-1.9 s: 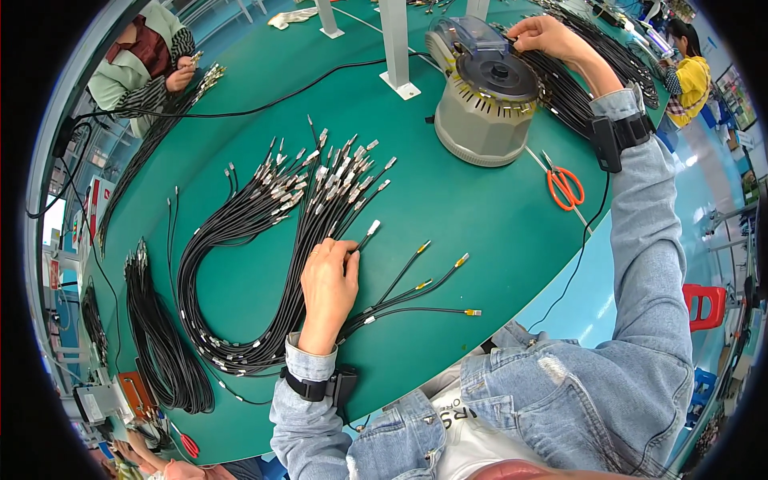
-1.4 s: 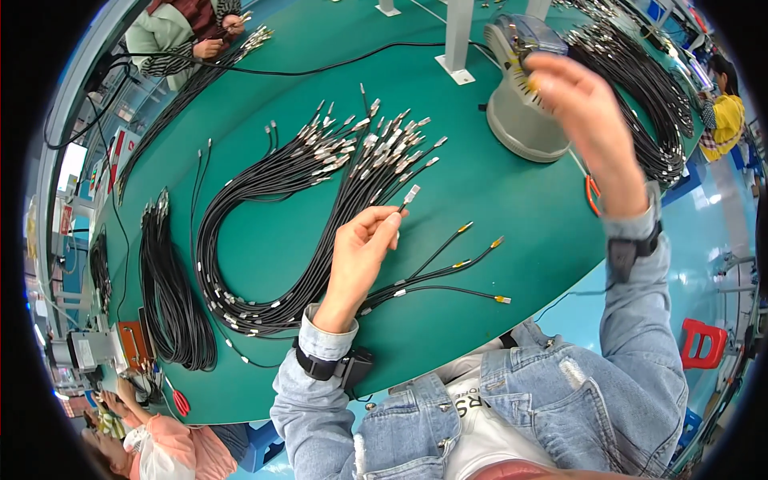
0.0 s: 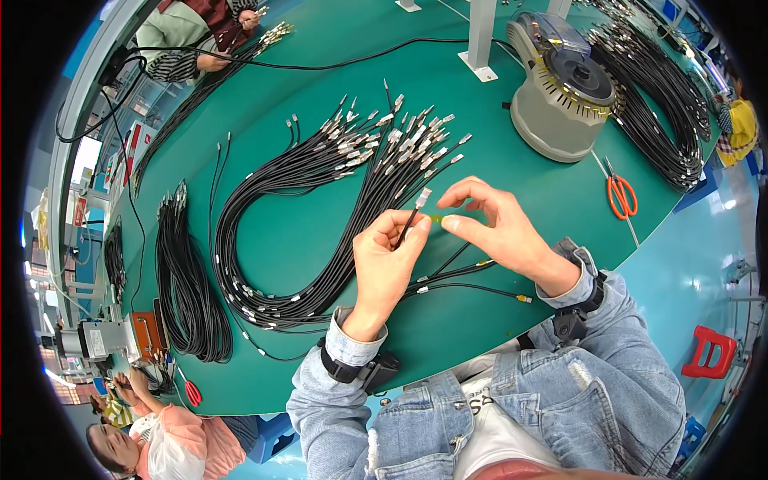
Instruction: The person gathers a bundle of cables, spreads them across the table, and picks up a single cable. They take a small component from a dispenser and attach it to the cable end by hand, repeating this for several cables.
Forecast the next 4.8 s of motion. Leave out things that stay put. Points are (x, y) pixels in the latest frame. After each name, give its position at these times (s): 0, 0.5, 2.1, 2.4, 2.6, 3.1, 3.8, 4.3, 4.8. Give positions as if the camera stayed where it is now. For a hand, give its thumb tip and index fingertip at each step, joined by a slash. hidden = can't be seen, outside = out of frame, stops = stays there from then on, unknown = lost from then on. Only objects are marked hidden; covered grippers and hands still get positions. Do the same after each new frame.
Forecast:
black cable with metal connector: (410, 221) (425, 209) (432, 212) (433, 211) (432, 211) (435, 209) (431, 218) (432, 217) (426, 222)
small yellow tape piece: (437, 220) (445, 216) (436, 204) stops
left hand: (424, 223)/(423, 220) (419, 214)/(430, 212) (434, 217)/(437, 202) unknown
right hand: (451, 220)/(445, 203) (451, 221)/(454, 218) unknown

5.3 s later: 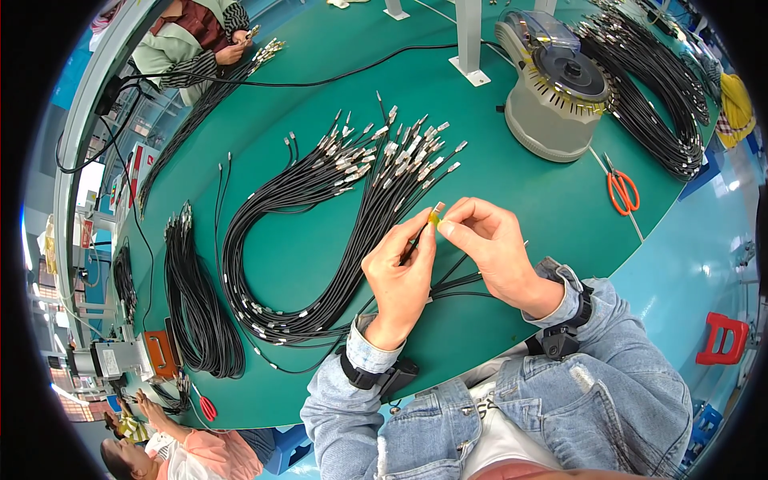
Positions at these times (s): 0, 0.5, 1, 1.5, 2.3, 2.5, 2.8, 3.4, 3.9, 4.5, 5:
black cable with metal connector: (424, 233) (425, 229) (429, 229) (430, 234) (426, 231) (430, 233) (433, 240) (481, 274) (483, 283) stops
small yellow tape piece: (433, 218) (432, 217) (436, 220) (434, 223) (428, 221) (434, 223) (438, 229) (498, 274) stops
small yellow tape piece: hidden hidden hidden hidden hidden hidden hidden hidden hidden (602, 32) (509, 164)
left hand: (429, 230)/(426, 209) (427, 228)/(425, 209) (430, 227)/(438, 219) (425, 231)/(431, 236) (413, 225)/(433, 236) (418, 228)/(437, 241) (422, 230)/(438, 255) (480, 270)/(477, 260) (432, 248)/(428, 237) (418, 232)/(410, 221) (390, 227)/(384, 215)
right hand: (446, 228)/(446, 229) (447, 223)/(445, 226) (447, 222)/(444, 223) (445, 223)/(441, 223) (440, 223)/(433, 219) (436, 231)/(431, 225) (440, 233)/(441, 234) (574, 114)/(563, 108) (583, 55)/(586, 62) (618, 24)/(617, 35) (520, 159)/(514, 169)

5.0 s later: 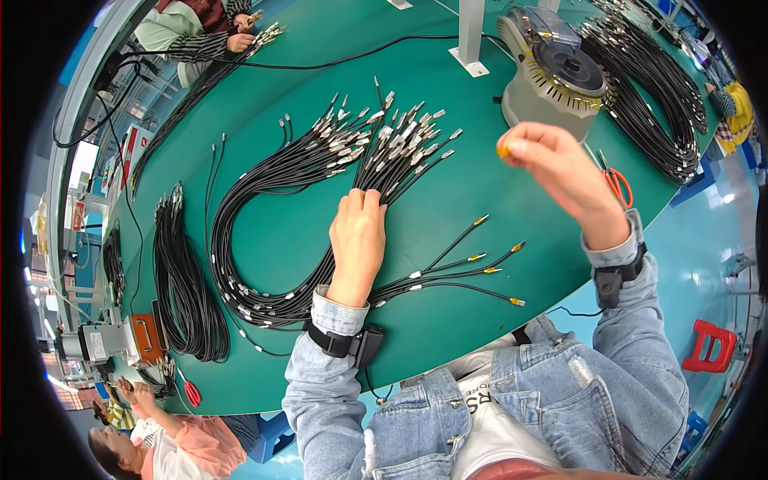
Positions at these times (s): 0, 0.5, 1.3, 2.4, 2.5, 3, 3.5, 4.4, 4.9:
black cable with metal connector: hidden (372, 195) (425, 187) (427, 226) (427, 227) (429, 228) (432, 227) (424, 227) (422, 223)
small yellow tape piece: (503, 151) (474, 172) (468, 185) (433, 218) (433, 219) (433, 219) (435, 219) (432, 217) (425, 214)
left hand: (380, 211)/(375, 199) (375, 200)/(369, 196) (426, 195)/(436, 195) (430, 226)/(422, 217) (432, 226)/(425, 222) (434, 227)/(425, 227) (438, 233)/(434, 227) (423, 229)/(418, 215) (422, 224)/(425, 216)
right hand: (515, 147)/(508, 156) (483, 164)/(478, 177) (477, 192)/(473, 186) (444, 223)/(446, 223) (442, 224)/(443, 224) (442, 222)/(443, 224) (443, 223)/(445, 225) (446, 223)/(440, 223) (443, 221)/(436, 213)

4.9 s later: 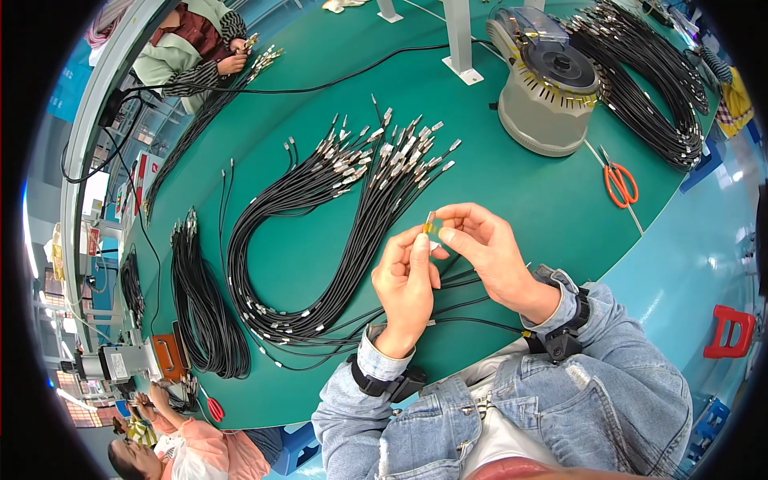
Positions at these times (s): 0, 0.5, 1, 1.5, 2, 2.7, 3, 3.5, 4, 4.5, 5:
black cable with metal connector: (425, 236) (431, 239) (428, 243) (431, 252) (432, 252) (469, 253) (492, 273) (486, 268) stops
small yellow tape piece: (427, 228) (434, 230) (432, 233) (434, 239) (436, 237) (480, 244) (509, 265) (501, 258) stops
small yellow tape piece: hidden hidden hidden hidden hidden hidden hidden hidden (550, 99) (468, 183) (467, 185)
left hand: (424, 238)/(427, 229) (426, 239)/(431, 236) (424, 240)/(432, 240) (423, 238)/(439, 250) (425, 236)/(443, 254) (464, 257)/(460, 246) (485, 287)/(490, 269) (407, 240)/(400, 227) (386, 232)/(382, 223) (369, 225)/(364, 215) (382, 227)/(379, 222)
right hand: (445, 234)/(438, 226) (443, 233)/(440, 230) (442, 235)/(439, 235) (444, 235)/(434, 230) (446, 229)/(435, 234) (527, 162)/(519, 159) (593, 44)/(591, 46) (583, 54)/(588, 60) (557, 93)/(547, 100) (475, 176)/(477, 188) unknown

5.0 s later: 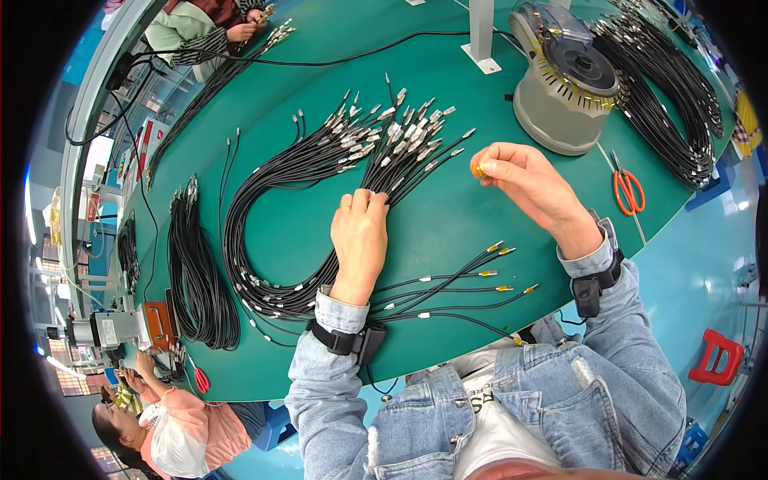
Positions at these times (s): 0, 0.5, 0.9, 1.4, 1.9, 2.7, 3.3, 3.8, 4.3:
black cable with metal connector: hidden (382, 181) (386, 206) (407, 227) (406, 236) (407, 237) (406, 240) (402, 245) (402, 246)
small yellow tape piece: (476, 171) (475, 173) (472, 175) (415, 230) (409, 230) (409, 230) (409, 233) stops
left hand: (385, 207)/(383, 201) (390, 195)/(388, 188) (387, 206)/(388, 204) (404, 231)/(411, 223) (405, 238)/(410, 228) (405, 239)/(410, 229) (398, 234)/(405, 241) (391, 231)/(399, 244) (391, 232)/(401, 244)

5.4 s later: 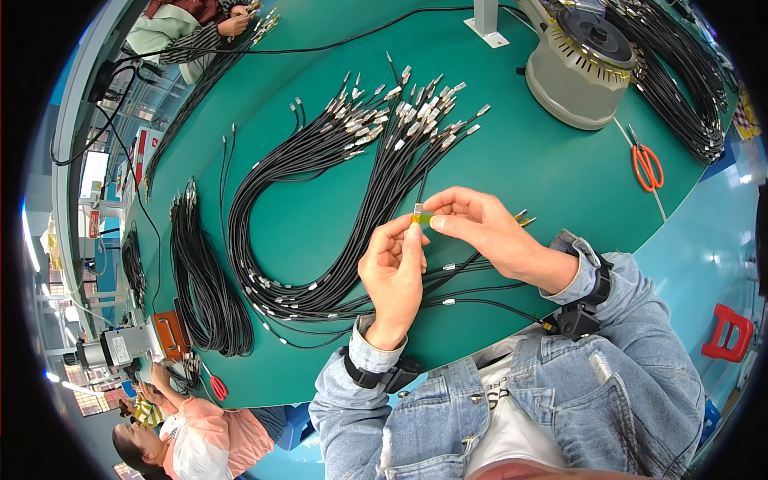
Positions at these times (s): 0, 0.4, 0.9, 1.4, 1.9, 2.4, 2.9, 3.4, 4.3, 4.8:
black cable with metal connector: (414, 229) (419, 229) (419, 231) (420, 236) (420, 235) (423, 237) (420, 236) (424, 237) (456, 264) (454, 265)
small yellow tape piece: (421, 218) (422, 220) (424, 222) (425, 224) (424, 225) (426, 226) (423, 225) (428, 226) (475, 257) (471, 257)
left hand: (419, 230)/(414, 218) (421, 229)/(418, 218) (414, 230)/(419, 218) (423, 233)/(425, 226) (420, 237)/(423, 237) (421, 239)/(429, 241) (417, 237)/(427, 240) (419, 237)/(432, 250) (458, 265)/(456, 256) (415, 220)/(404, 207)
right hand: (435, 221)/(427, 216) (434, 229)/(434, 231) (434, 229)/(437, 233) unknown

